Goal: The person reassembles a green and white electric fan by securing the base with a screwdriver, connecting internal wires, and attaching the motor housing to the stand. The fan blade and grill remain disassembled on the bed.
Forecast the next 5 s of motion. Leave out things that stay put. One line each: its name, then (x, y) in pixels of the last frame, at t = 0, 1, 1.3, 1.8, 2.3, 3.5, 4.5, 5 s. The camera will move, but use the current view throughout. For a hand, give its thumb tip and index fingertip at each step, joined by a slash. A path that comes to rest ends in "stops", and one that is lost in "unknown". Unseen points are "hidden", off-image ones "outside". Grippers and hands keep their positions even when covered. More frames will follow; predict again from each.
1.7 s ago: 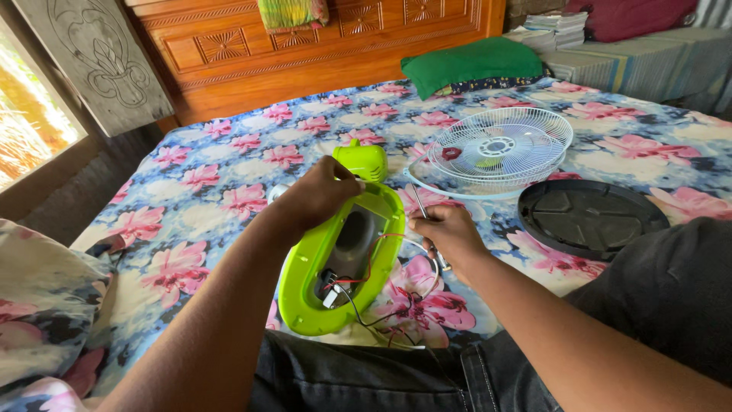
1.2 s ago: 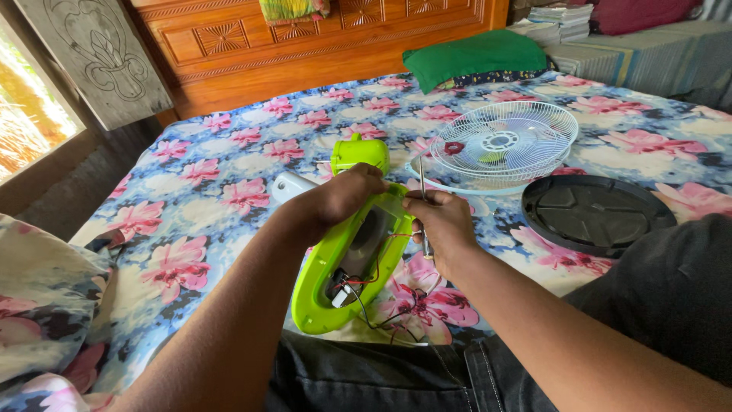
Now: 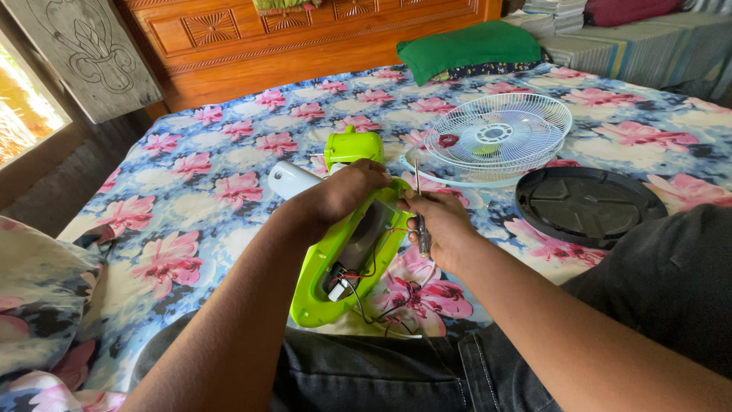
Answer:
green fan base with white stand: (352, 252) (330, 251) (329, 247) (328, 247) (333, 249) (322, 252) (339, 259) (335, 259)
screwdriver: (420, 212) (421, 215) (405, 207) (402, 202) (391, 203) (417, 247) (398, 209) (395, 205)
left hand: (387, 183)/(394, 188) (344, 169)/(358, 179) (334, 167)/(349, 185) (339, 169)/(350, 184) (352, 195)/(343, 174) (338, 194)/(342, 176) (369, 194)/(357, 177) (363, 201)/(344, 179)
right hand: (409, 193)/(405, 200) (408, 208)/(404, 208) (407, 209)/(398, 200) (407, 207)/(397, 199) (394, 212)/(385, 210) (411, 260)/(418, 257) (380, 197)/(380, 199) (378, 196)/(379, 198)

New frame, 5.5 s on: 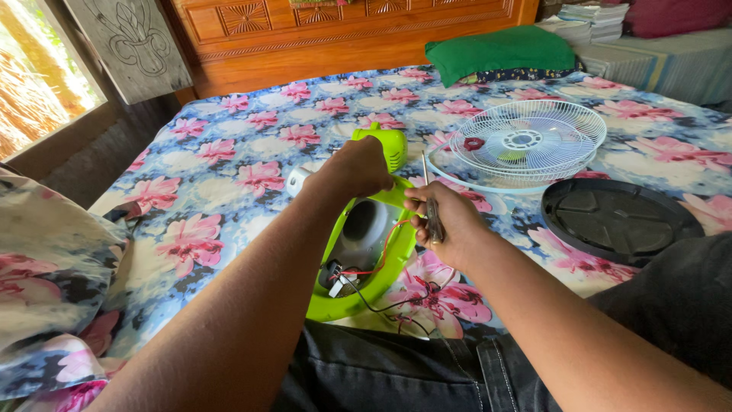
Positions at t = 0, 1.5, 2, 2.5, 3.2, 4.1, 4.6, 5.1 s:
screwdriver: (430, 200) (418, 200) (412, 197) (425, 205) (419, 204) (426, 207) (436, 217) (438, 229)
left hand: (387, 189)/(371, 174) (378, 189)/(362, 171) (378, 188)/(363, 161) (380, 187)/(366, 159) (376, 185)/(380, 170) (377, 188)/(381, 172) stops
right hand: (415, 191)/(416, 199) (416, 215)/(422, 206) (415, 203)/(415, 210) (419, 188)/(413, 208) (417, 189)/(409, 206) (418, 192)/(408, 201) (422, 190)/(410, 192) (407, 194)/(394, 199)

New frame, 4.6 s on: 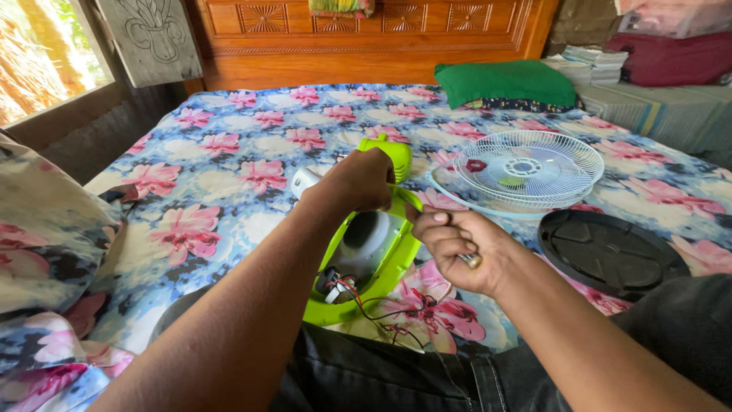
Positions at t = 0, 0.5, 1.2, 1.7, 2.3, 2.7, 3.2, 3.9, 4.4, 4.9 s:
green fan base with white stand: (366, 254) (363, 256) (369, 255) (349, 244) (354, 196) (360, 206) (342, 252) (311, 229) (334, 243) (347, 251)
screwdriver: (440, 235) (443, 246) (447, 259) (445, 273) (453, 258) (456, 253) (436, 262) (405, 285) (401, 286) (433, 263)
left hand: (379, 205)/(386, 189) (380, 205)/(388, 189) (393, 208)/(394, 193) (353, 189)/(347, 170) (291, 213)/(294, 209) (278, 220)/(286, 211) (332, 192)/(313, 196) (307, 175)/(297, 167) (318, 187)/(316, 185) (318, 206)/(336, 213)
right hand: (429, 207)/(417, 208) (415, 210)/(403, 214) (418, 214)/(407, 212) (423, 235)/(414, 242) (441, 203)/(437, 214) (437, 225)/(437, 221) (415, 243)/(408, 234) (407, 299)/(402, 296) (399, 305)/(409, 297) (408, 247)/(406, 238)

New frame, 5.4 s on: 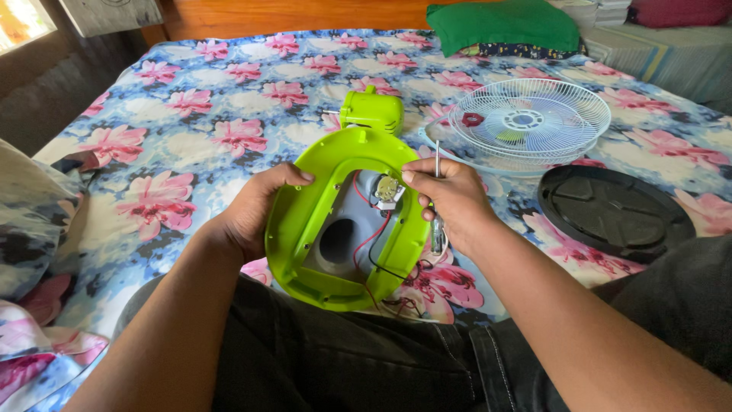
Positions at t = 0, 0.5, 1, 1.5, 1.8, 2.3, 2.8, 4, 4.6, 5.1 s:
screwdriver: (437, 200) (432, 203) (434, 199) (433, 192) (430, 178) (430, 183) (432, 181) (441, 201) (439, 202) (448, 202)
right hand: (407, 179)/(405, 176) (404, 180)/(401, 179) (407, 175)/(404, 176) (406, 171)/(405, 169) (402, 170)/(397, 170) (403, 165)/(401, 163) (403, 164)/(401, 165) (408, 177)/(407, 179) (402, 179)/(406, 177) (437, 187)/(424, 172)

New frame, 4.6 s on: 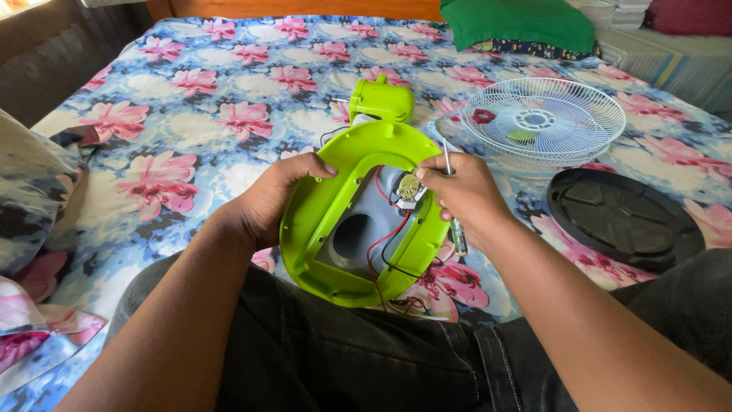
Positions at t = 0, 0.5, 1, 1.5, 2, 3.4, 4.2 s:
screwdriver: (453, 200) (463, 201) (497, 220) (465, 188) (464, 194) (481, 205) (499, 217)
left hand: (326, 169)/(350, 181) (325, 167)/(351, 180) (358, 114)/(382, 136) (352, 120)/(382, 134) (353, 122)/(385, 137) (384, 128)/(398, 165) (383, 131)/(400, 170)
right hand: (416, 174)/(420, 173) (452, 185)/(439, 169) (491, 203)/(472, 198) (475, 203)/(462, 181) (474, 207)/(461, 188) (478, 216)/(483, 206) (496, 200)/(492, 212)

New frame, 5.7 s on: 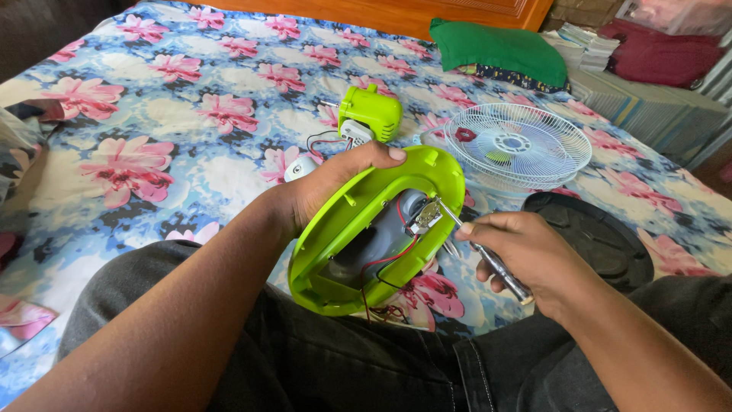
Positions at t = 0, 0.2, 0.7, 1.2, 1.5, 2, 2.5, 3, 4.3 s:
green fan base with white stand: (377, 231) (378, 231) (380, 231) (375, 229) (378, 230) (386, 234) (372, 229) (358, 216) (280, 115)
screwdriver: (483, 252) (486, 254) (481, 258) (493, 257) (481, 243) (475, 259) (473, 259) (439, 283) (443, 275)
left hand: (398, 152)/(407, 198) (400, 153)/(404, 199) (400, 155)/(403, 202) (394, 152)/(413, 188) (399, 152)/(414, 192) (413, 162)/(428, 205) (392, 148)/(396, 185) (348, 158)/(367, 150) (226, 88)/(230, 39)
right hand: (464, 229)/(461, 245) (472, 224)/(457, 240) (464, 226)/(454, 243) (463, 222)/(467, 232) (450, 212)/(456, 227) (454, 218)/(458, 229) (445, 259)/(443, 262) (430, 300)/(434, 301) (426, 283)/(419, 280)

